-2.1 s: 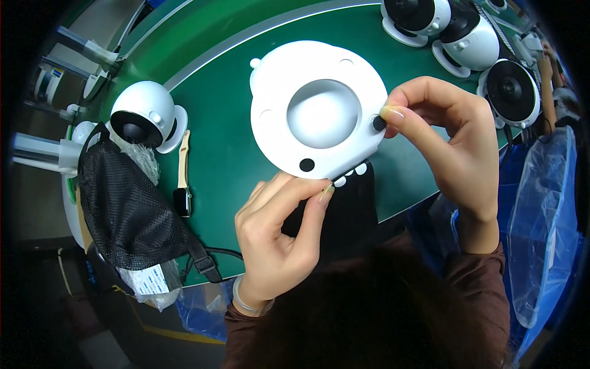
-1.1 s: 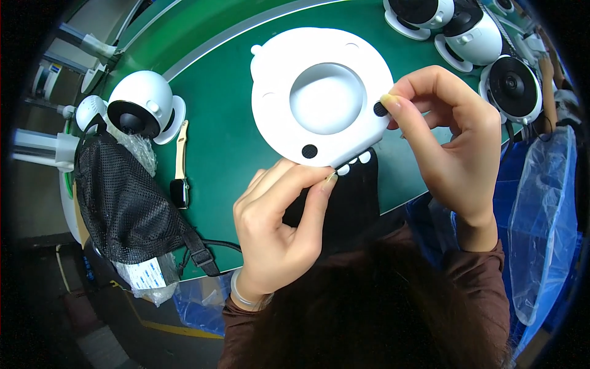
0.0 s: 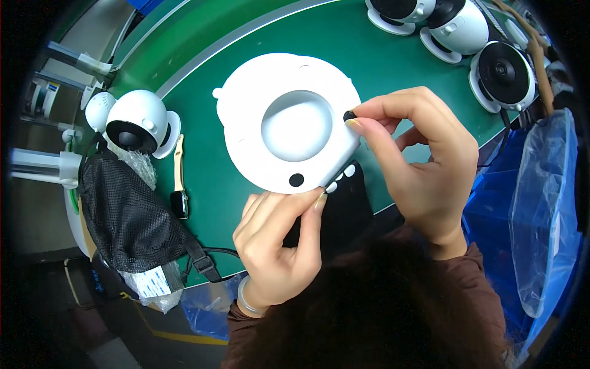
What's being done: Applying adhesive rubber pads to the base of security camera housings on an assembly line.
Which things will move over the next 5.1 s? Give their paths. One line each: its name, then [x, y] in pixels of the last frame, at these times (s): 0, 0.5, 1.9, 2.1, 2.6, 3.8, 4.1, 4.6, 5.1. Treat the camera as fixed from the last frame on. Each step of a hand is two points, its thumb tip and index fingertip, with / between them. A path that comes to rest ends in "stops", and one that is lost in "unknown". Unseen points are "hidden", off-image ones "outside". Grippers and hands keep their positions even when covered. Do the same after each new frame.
black sheet of adhesive pads: [339, 208] [341, 205] [336, 209] [337, 215] [336, 251] [337, 258] [329, 229] [310, 214] [343, 213]
round black rubber pad: hidden hidden hidden hidden hidden [323, 231] [324, 197] [324, 133] [323, 74]
left hand: [312, 203]/[315, 193] [311, 203]/[313, 192] [309, 202]/[311, 192] [309, 209]/[309, 199] [286, 251]/[273, 242] [306, 231]/[310, 227] [290, 215]/[286, 211] [281, 216]/[280, 210] [292, 203]/[289, 193]
right hand: [366, 124]/[367, 113] [375, 114]/[379, 106] [352, 113]/[348, 104] [379, 102]/[370, 107] [400, 207]/[406, 193] [352, 223]/[341, 226] [359, 235]/[355, 238] [326, 241]/[329, 235] [331, 60]/[331, 56]

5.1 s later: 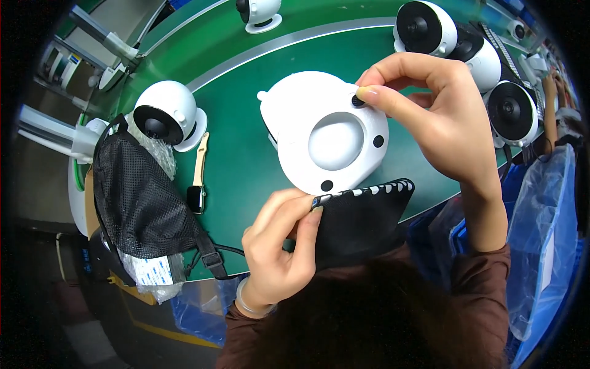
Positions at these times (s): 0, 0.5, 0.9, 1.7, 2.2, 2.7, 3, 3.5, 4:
white security camera housing: [324, 132] [324, 132] [324, 132] [324, 132] [324, 132] [324, 132] [324, 132] [343, 80] [191, 31]
black sheet of adhesive pads: [358, 223] [355, 224] [341, 239] [330, 242] [339, 228] [338, 227] [340, 230] [312, 225] [283, 229]
round black rubber pad: hidden hidden hidden [330, 236] [309, 140] [304, 144] [303, 147] [306, 24] hidden
left hand: [313, 210]/[312, 200] [310, 210]/[310, 200] [300, 228]/[306, 221] [301, 223]/[299, 225] [303, 217]/[303, 220] [302, 215]/[301, 220] [303, 218]/[301, 224] [264, 219]/[266, 215] [240, 228]/[241, 235]
right hand: [367, 91]/[367, 86] [355, 90]/[361, 88] [367, 206]/[363, 190] [356, 234]/[353, 231] [325, 131]/[329, 120] [318, 135]/[321, 124] [320, 137]/[324, 128] [311, 39]/[316, 39] [227, 32]/[225, 32]

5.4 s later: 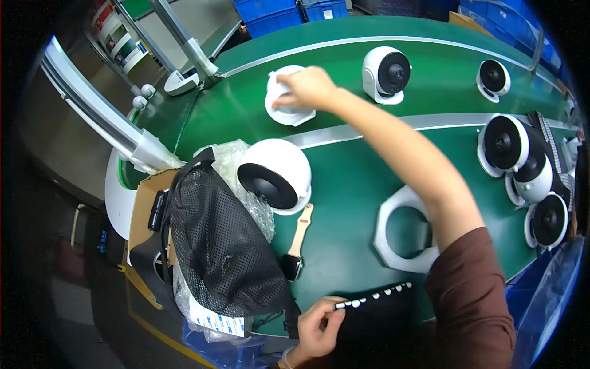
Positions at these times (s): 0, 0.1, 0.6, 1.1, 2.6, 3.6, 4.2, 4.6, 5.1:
white security camera housing: [290, 95] [319, 89] [433, 240] [435, 249] stops
black sheet of adhesive pads: [373, 314] [375, 311] [390, 319] [406, 341] [420, 308] [411, 329] [413, 323] [417, 322] [422, 302]
round black rubber pad: hidden hidden hidden hidden [412, 263] [396, 266] stops
round black rubber pad: hidden hidden hidden hidden hidden hidden hidden [427, 309] [467, 262]
left hand: [342, 309]/[338, 311] [340, 306]/[336, 309] [337, 322]/[339, 313] [394, 324]/[394, 320] [409, 293]/[416, 286] [398, 321]/[398, 314] [400, 313]/[400, 309] [402, 312]/[399, 310] [396, 300]/[399, 294]
right hand: [279, 107]/[283, 83] [301, 91]/[314, 66] [423, 231]/[435, 200] [419, 326]/[422, 323] [429, 265]/[433, 262] [431, 316]/[431, 311] [430, 313]/[438, 308] [431, 307]/[438, 302] [470, 257]/[471, 253]

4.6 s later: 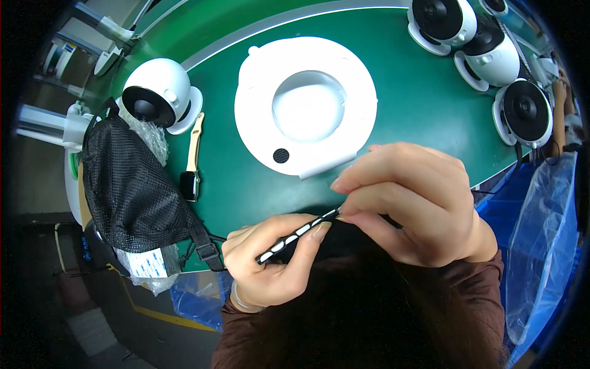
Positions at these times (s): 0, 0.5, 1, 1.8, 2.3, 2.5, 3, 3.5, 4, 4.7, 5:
black sheet of adhesive pads: [339, 238] [346, 207] [348, 201] [347, 227] [340, 245] [341, 240] [330, 210] [337, 206] [338, 208] [328, 241] [335, 244]
round black rubber pad: [338, 213] [386, 121] [362, 130] stops
round black rubber pad: hidden hidden hidden hidden hidden [352, 216] [367, 70] [347, 71] [351, 75] [346, 74] [346, 74]
left hand: [317, 224]/[309, 220] [305, 207]/[301, 194] [311, 195]/[306, 184] [299, 238]/[298, 225] [316, 231]/[313, 220] [316, 228]/[313, 218] [290, 202]/[285, 188] [304, 196]/[301, 180] [305, 196]/[303, 179] [295, 244]/[292, 232] [297, 242]/[293, 230]
right hand: [355, 213]/[359, 202] [397, 122]/[398, 116] [373, 125]/[374, 116] [401, 158]/[406, 112] [370, 216]/[372, 211] [371, 210]/[376, 208] [383, 68]/[382, 60] [355, 66]/[360, 63] [356, 70]/[364, 66] [373, 218]/[376, 171] [376, 222]/[372, 197]

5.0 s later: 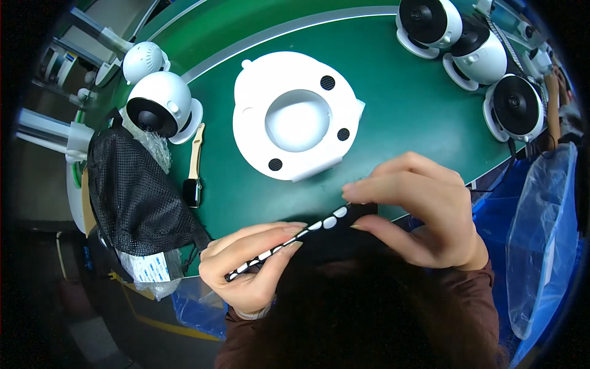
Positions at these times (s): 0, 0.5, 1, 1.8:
black sheet of adhesive pads: [327, 242] [332, 236] [329, 229] [318, 214]
round black rubber pad: hidden [353, 212] [360, 205] [268, 111]
left hand: [292, 242]/[288, 229] [290, 231]/[284, 218] [293, 221]/[288, 207] [295, 211]/[293, 196]
right hand: [366, 220]/[360, 196] [374, 208]/[371, 200] [380, 208]/[380, 204] [281, 97]/[284, 90]

